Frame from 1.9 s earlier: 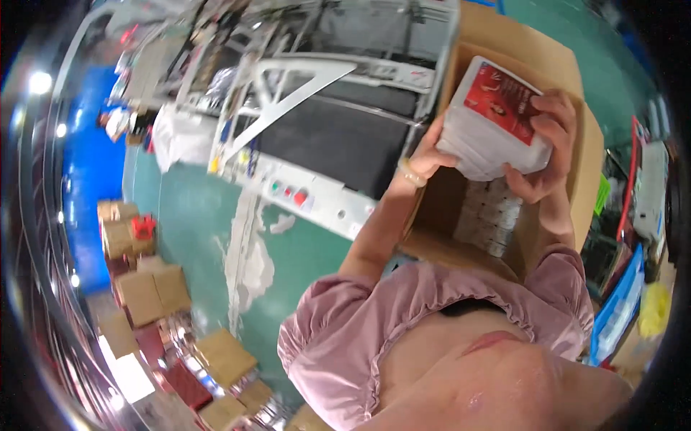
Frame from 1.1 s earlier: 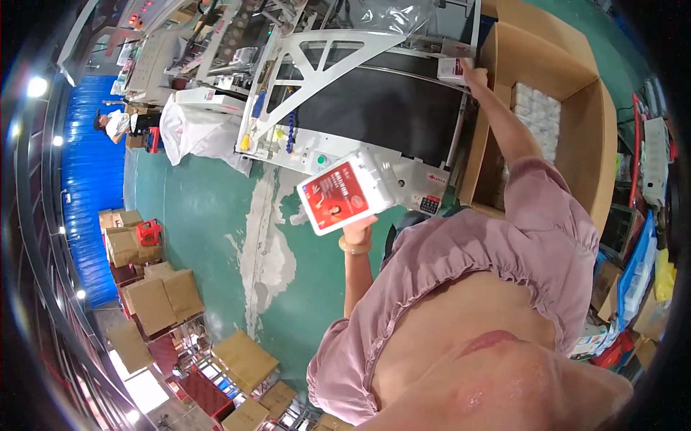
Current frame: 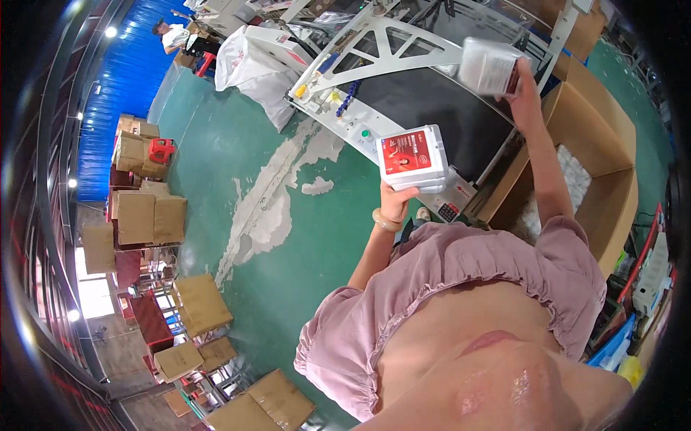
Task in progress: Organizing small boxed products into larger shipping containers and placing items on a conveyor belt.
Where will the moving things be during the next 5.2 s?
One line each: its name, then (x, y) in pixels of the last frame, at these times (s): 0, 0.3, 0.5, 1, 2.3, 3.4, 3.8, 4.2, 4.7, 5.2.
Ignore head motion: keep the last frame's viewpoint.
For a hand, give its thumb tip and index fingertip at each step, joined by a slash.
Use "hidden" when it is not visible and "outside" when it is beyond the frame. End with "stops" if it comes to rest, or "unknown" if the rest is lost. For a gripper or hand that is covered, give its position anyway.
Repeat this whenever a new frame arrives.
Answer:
white box with red label: (489, 68) (515, 69) (523, 85) (516, 110) hidden hidden hidden hidden hidden hidden
white box with red label: (409, 155) (399, 157) (397, 157) (399, 159) (486, 89) (493, 87) (493, 87) hidden hidden hidden
white box with red label: hidden hidden hidden hidden (421, 170) (442, 164) (446, 147) (508, 99) (505, 102) (484, 84)
white box with red label: hidden hidden hidden hidden (426, 197) (434, 200) (443, 197) (430, 197) (424, 193) (439, 183)
left hand: (418, 191)/(404, 165) (411, 194)/(397, 167) (409, 193)/(393, 163) (407, 197)/(390, 166) (415, 196)/(400, 166) (417, 178)/(427, 169) (431, 187)/(430, 167) (421, 188)/(421, 170) (414, 184)/(416, 168) (412, 167)/(433, 165)
right hand: (514, 68)/(499, 62) (531, 76)/(522, 74) (535, 89)/(529, 90) (522, 106)/(533, 116) (502, 85)/(496, 87) (451, 192)/(445, 155) (456, 163)/(461, 127) (504, 103)/(522, 101) (507, 106)/(519, 106) (454, 199)/(449, 172)

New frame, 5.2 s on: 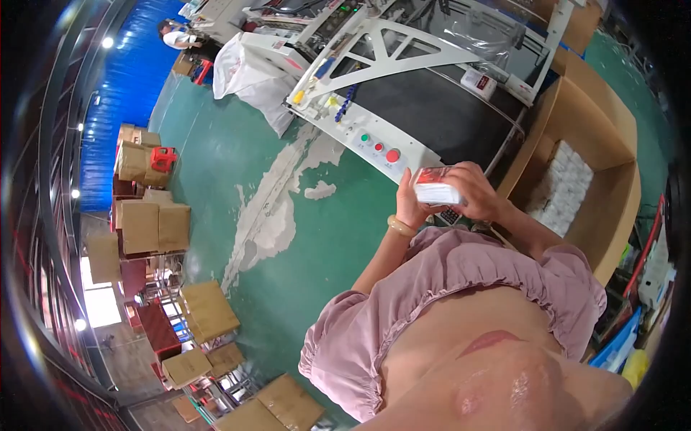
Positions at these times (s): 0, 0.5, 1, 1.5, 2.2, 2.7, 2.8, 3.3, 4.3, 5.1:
white box with red label: (438, 186) (510, 105) (504, 104) (449, 79) (449, 79) hidden hidden hidden hidden hidden
white box with red label: hidden hidden hidden hidden (541, 184) (556, 185) (578, 174) (615, 127) (487, 92) hidden
white box with red label: hidden hidden hidden hidden hidden (554, 192) (575, 185) (567, 149) (380, 162) (440, 116)
white box with red label: hidden hidden hidden hidden hidden hidden (569, 198) (554, 169) (408, 167) (413, 159)
left hand: (410, 171)/(431, 168) (402, 181)/(414, 182) (414, 194)/(422, 195) (527, 212)/(525, 217) (507, 239)/(499, 224) (508, 216)/(524, 229) (532, 203)/(541, 221) (525, 182)/(530, 148) (402, 196)/(391, 176) (420, 190)/(404, 168)
right hand: (453, 202)/(447, 176) (518, 101)/(527, 103) (517, 99)/(519, 113) (553, 125)/(555, 121) (525, 188)/(547, 190) (558, 182)/(575, 176) (582, 183)/(600, 174) (627, 150)/(637, 126) (488, 97)/(500, 93) (460, 129)/(462, 86)

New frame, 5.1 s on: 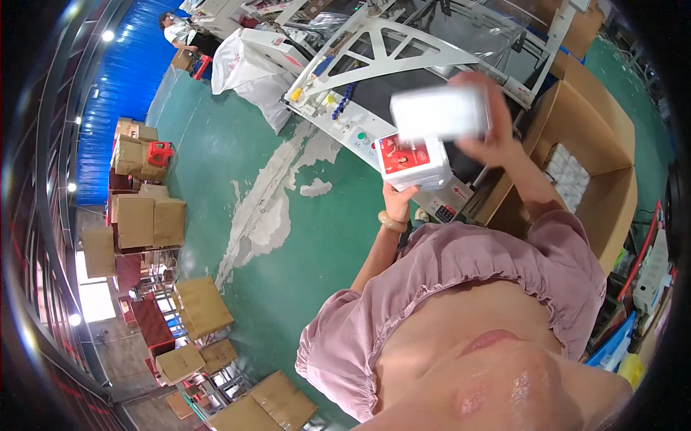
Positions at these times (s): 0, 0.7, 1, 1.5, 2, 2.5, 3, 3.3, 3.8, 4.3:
white box with red label: (439, 114) (510, 106) (502, 100) (468, 77) hidden hidden hidden hidden hidden hidden
white box with red label: (410, 157) (380, 166) (389, 161) (409, 159) (459, 102) (515, 101) (502, 100) (494, 92) (494, 92) hidden
white box with red label: hidden hidden hidden hidden (408, 168) (396, 174) (401, 171) (412, 165) (451, 113) (510, 107)
left hand: (417, 188)/(401, 166) (396, 195)/(383, 177) (402, 194)/(390, 175) (415, 193)/(402, 171) (412, 195)/(396, 171) (401, 197)/(389, 177) (402, 196)/(390, 175) (412, 192)/(400, 169) (414, 193)/(395, 165) (401, 196)/(384, 169)
right hand: (459, 127)/(462, 85) (515, 102)/(533, 117) (501, 103)/(510, 105) (437, 186)/(421, 142) (471, 109)/(475, 82) (520, 96)/(538, 108) (488, 108)/(499, 99) (441, 192)/(428, 152) (466, 122)/(465, 103) (520, 98)/(525, 113)

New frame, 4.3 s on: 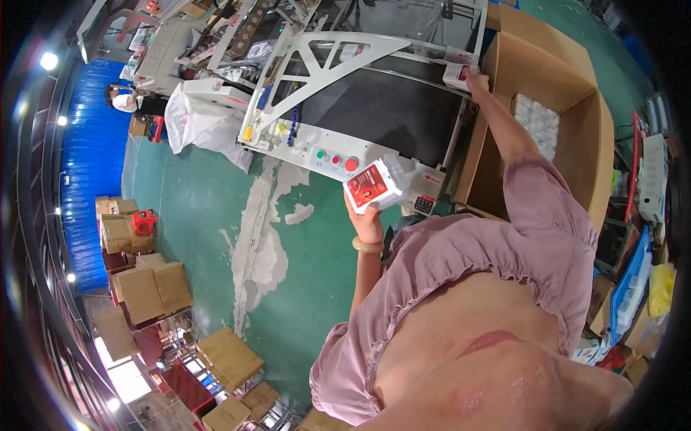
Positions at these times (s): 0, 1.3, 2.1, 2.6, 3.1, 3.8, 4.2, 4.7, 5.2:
white box with red label: (458, 77) (380, 67) hidden hidden hidden hidden hidden hidden hidden
white box with red label: (370, 186) (375, 159) (382, 154) (449, 76) (424, 70) hidden hidden hidden hidden
white box with red label: (395, 181) (396, 183) (409, 191) (384, 197) (395, 181) (443, 97) (457, 76) (455, 62) (455, 62)
white box with red label: (511, 146) (511, 146) (511, 146) (511, 146) (511, 146) (511, 146) (511, 146) (511, 146) (502, 161)
left hand: (372, 204)/(349, 183) (395, 176)/(355, 163) (390, 168)/(375, 150) (362, 189)/(355, 179) (366, 174)/(372, 167) (377, 181)/(387, 177) (393, 192)/(402, 191) (499, 171)/(496, 164) (498, 164)/(485, 162)
right hand: (464, 64)/(474, 77) (406, 162)/(387, 123) (404, 145)/(393, 114) (454, 67)/(469, 79) (417, 189)/(397, 162) (449, 94)/(459, 84) (461, 68)/(470, 80) (513, 88)/(516, 82) (524, 118)/(527, 108)

